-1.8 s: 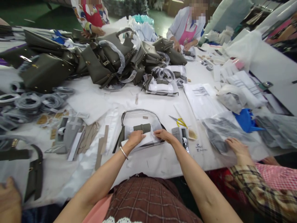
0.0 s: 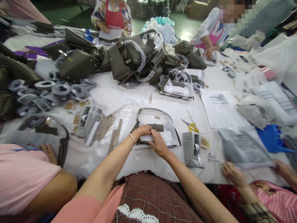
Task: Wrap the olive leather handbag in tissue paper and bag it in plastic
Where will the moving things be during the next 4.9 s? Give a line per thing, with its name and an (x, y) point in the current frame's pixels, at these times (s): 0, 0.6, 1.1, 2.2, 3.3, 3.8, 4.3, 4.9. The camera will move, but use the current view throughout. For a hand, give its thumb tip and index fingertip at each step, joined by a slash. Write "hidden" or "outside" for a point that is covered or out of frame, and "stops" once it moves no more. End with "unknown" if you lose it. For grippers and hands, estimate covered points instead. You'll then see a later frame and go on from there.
left hand: (150, 133)/(151, 133) (140, 139)/(142, 131) (140, 139)/(140, 134) (145, 142)/(144, 143) unknown
right hand: (150, 140)/(150, 130) (146, 145)/(147, 134) stops

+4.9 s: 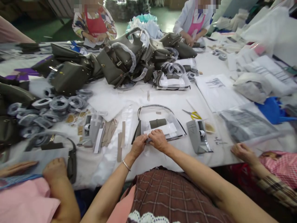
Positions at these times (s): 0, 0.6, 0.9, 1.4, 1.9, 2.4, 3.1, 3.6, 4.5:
left hand: (143, 141)/(148, 138) (147, 141)/(149, 139) (145, 141)/(148, 140) (145, 141)/(148, 139) (146, 140)/(149, 138) (146, 143)/(149, 137) (147, 140)/(150, 139) (146, 142)/(150, 139) (150, 138)/(148, 136)
right hand: (149, 142)/(149, 137) (149, 142)/(150, 138) (147, 159)/(147, 155) (146, 152)/(147, 153) (150, 153)/(152, 156) (151, 142)/(149, 139) (154, 158)/(155, 160) (149, 135)/(151, 138) (151, 135)/(149, 136)

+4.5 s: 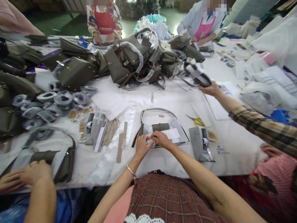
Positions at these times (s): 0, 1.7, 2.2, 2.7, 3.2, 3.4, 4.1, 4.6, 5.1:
right hand: (152, 138)/(150, 139) (153, 132)/(155, 135) (177, 128)/(176, 127) (210, 154)/(209, 154) unknown

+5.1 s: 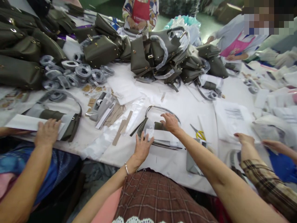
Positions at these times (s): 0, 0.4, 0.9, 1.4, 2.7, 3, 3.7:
white folded paper sheet: (162, 136) (162, 136) (160, 137) (161, 139) (165, 157) stops
olive leather handbag in tissue: (161, 132) (161, 132) (159, 133) (160, 133) (163, 151) stops
left hand: (146, 144)/(153, 138) (157, 144)/(159, 136) (165, 146)/(170, 135) (164, 145)/(170, 140) (131, 113)/(131, 115) (127, 104)/(124, 103) unknown
right hand: (162, 122)/(161, 118) (183, 139)/(181, 135) (180, 142)/(179, 138) (175, 143)/(177, 146) (181, 158)/(179, 156) (181, 158)/(179, 155) (184, 153)/(183, 151)

